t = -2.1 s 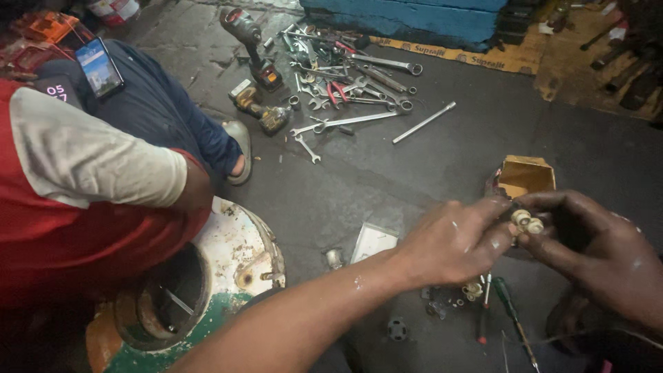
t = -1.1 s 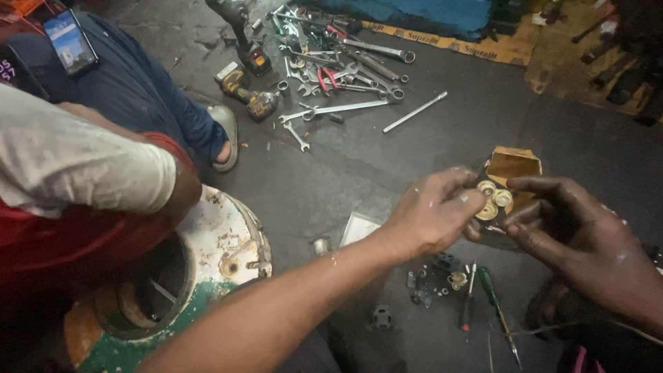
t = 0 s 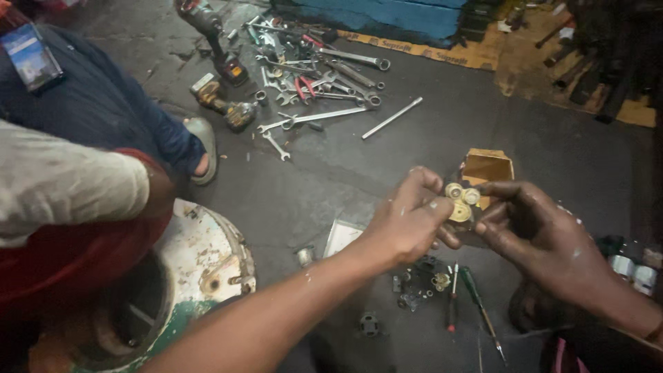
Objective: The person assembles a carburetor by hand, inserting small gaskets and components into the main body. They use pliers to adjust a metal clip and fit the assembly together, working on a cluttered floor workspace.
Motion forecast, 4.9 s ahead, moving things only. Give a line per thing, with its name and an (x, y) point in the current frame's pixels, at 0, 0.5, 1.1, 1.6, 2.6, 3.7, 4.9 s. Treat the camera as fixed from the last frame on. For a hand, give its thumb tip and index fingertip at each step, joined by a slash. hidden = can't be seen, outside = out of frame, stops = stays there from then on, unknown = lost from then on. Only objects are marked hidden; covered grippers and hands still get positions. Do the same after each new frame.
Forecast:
cream and black carburetor body: (461, 204) (463, 212) (463, 215) (463, 220) (459, 218) (472, 222) (457, 224)
small white valve insert: (471, 196) (474, 207) (475, 210) (475, 216) (468, 209) hidden (462, 210)
left hand: (450, 202)/(445, 190) (449, 209)/(441, 201) (449, 211)/(444, 204) (445, 209)/(443, 205) (462, 218)/(463, 217) (459, 235)/(469, 209) (454, 225)/(464, 219)
right hand: (482, 232)/(485, 192) (482, 234)/(484, 192) (480, 236)/(479, 197) (475, 245)/(476, 233) (481, 236)/(472, 233) (480, 238)/(473, 221) (489, 235)/(478, 229)

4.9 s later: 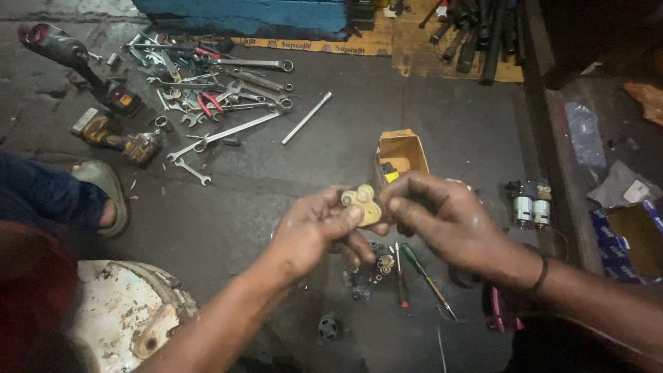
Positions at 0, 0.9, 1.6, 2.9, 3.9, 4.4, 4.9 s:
cream and black carburetor body: (364, 207) (350, 203) (350, 196) (330, 190) (389, 187) (399, 192) (404, 189)
small white valve insert: (365, 193) (351, 191) (352, 182) (329, 174) hidden hidden hidden
left hand: (359, 209)/(370, 200) (340, 209)/(350, 192) (338, 205)/(347, 182) (312, 175)/(323, 182) (374, 159)/(372, 178) (388, 187)/(383, 168) (393, 216)/(385, 181)
right hand: (393, 210)/(384, 207) (390, 212)/(382, 201) (386, 213)/(379, 201) (379, 198)/(376, 159) (387, 218)/(390, 159) (406, 229)/(416, 161) (417, 217)/(425, 187)

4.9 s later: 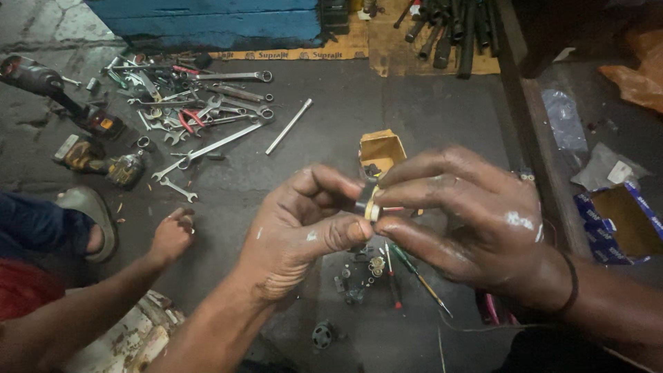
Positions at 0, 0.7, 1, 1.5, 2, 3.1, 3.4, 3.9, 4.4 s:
cream and black carburetor body: (369, 201) (351, 202) (332, 206) (303, 198) (299, 204) (291, 206) (294, 211) stops
small white valve insert: hidden (362, 185) (345, 191) (311, 185) (307, 191) (343, 233) (342, 228) (341, 221) (340, 212)
left hand: (361, 228)/(354, 193) (327, 189)/(340, 182) (306, 190)/(319, 185) (282, 186)/(287, 188) (279, 194)/(288, 193) (274, 190)/(281, 193) (275, 191)/(284, 192) (277, 191)/(291, 195) (278, 191)/(295, 193)
right hand: (382, 228)/(386, 198) (377, 222)/(382, 185) (389, 218)/(394, 185) (383, 232)/(384, 216) (376, 252)/(374, 235) (338, 228)/(323, 209) (350, 203)/(339, 194) (354, 208)/(336, 198) (353, 215)/(338, 206)

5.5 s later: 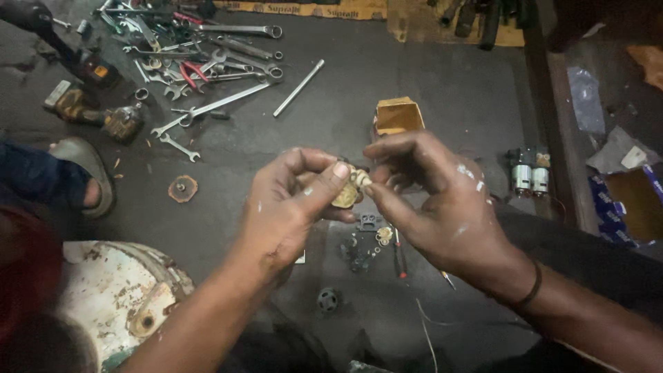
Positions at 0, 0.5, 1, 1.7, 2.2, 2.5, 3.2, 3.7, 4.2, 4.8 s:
small white valve insert: (364, 180) (365, 184) (363, 184) (361, 189) (366, 188) (378, 187) (377, 182) (366, 193) (367, 190) hidden
left hand: (342, 168)/(342, 165) (349, 175)/(344, 170) (345, 170)/(344, 169) (347, 177)/(342, 175) (344, 171)/(347, 174) (332, 164)/(340, 169) (331, 161)/(337, 166) (348, 172)/(345, 172) (349, 170)/(346, 172) (350, 176)/(343, 177)
right hand: (372, 190)/(372, 156) (369, 193)/(369, 153) (371, 190)/(375, 145) (366, 195)/(371, 146) (372, 193)/(382, 146) (384, 186)/(384, 142) (375, 183)/(390, 136) (363, 206)/(368, 159) (365, 202)/(369, 155) (367, 200)/(365, 159)

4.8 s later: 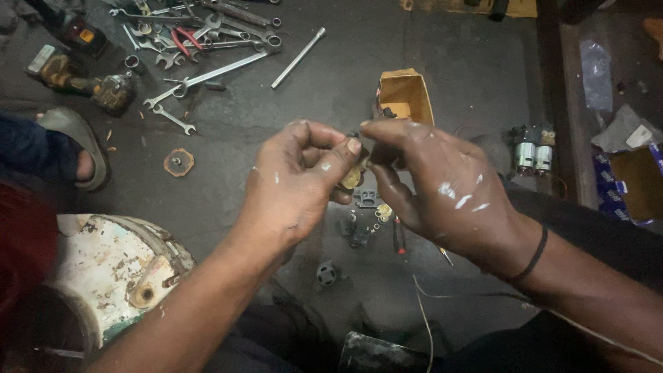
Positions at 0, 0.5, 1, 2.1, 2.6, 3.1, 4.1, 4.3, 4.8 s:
cream and black carburetor body: (353, 166) (355, 167) (365, 159) (351, 171) (352, 173) (352, 169) (347, 153) (342, 155) (328, 154)
small white valve insert: hidden hidden hidden (367, 167) (367, 168) (366, 162) (364, 146) (357, 146) (344, 142)
left hand: (355, 145)/(347, 147) (355, 151)/(346, 151) (367, 158)/(354, 151) (344, 144)/(343, 153) (348, 144)/(346, 153) (346, 146)/(345, 153) (336, 127)/(341, 132) (333, 128)/(336, 131) (337, 139)/(318, 132)
right hand: (372, 170)/(372, 125) (367, 171)/(369, 123) (372, 174)/(388, 114) (370, 173)/(372, 117) (372, 168)/(383, 118) (373, 166)/(384, 117) (401, 137)/(393, 112) (409, 128)/(406, 110) (393, 200)/(405, 198)

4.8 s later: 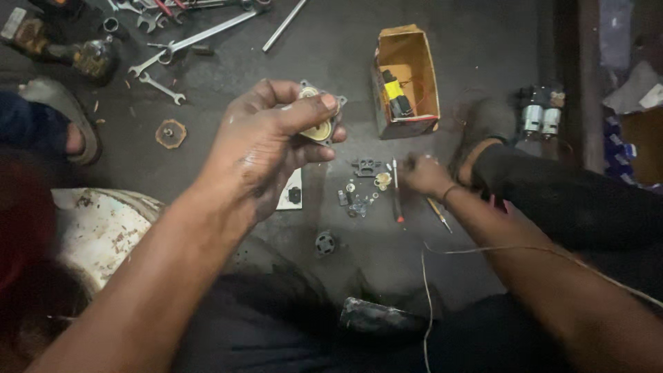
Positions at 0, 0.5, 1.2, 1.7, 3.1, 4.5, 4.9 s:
cream and black carburetor body: (320, 117) (313, 111) (309, 111) (306, 114) (361, 84) (367, 49) (371, 65)
small white valve insert: (337, 104) (324, 100) (320, 100) (317, 101) hidden hidden hidden
white plastic ring with tabs: hidden hidden hidden hidden (404, 93) (394, 80) (404, 78)
left hand: (330, 99)/(310, 93) (313, 84)/(311, 85) (298, 77)/(305, 83) (295, 75)/(303, 88) (356, 62)/(347, 68) (374, 49)/(365, 35) (365, 58)/(353, 51)
right hand: (393, 168)/(406, 166) (379, 193)/(384, 196) (384, 182)/(391, 180) (388, 185)/(390, 166) (411, 124)/(411, 76) (389, 106)/(405, 64) (400, 85)/(406, 88)

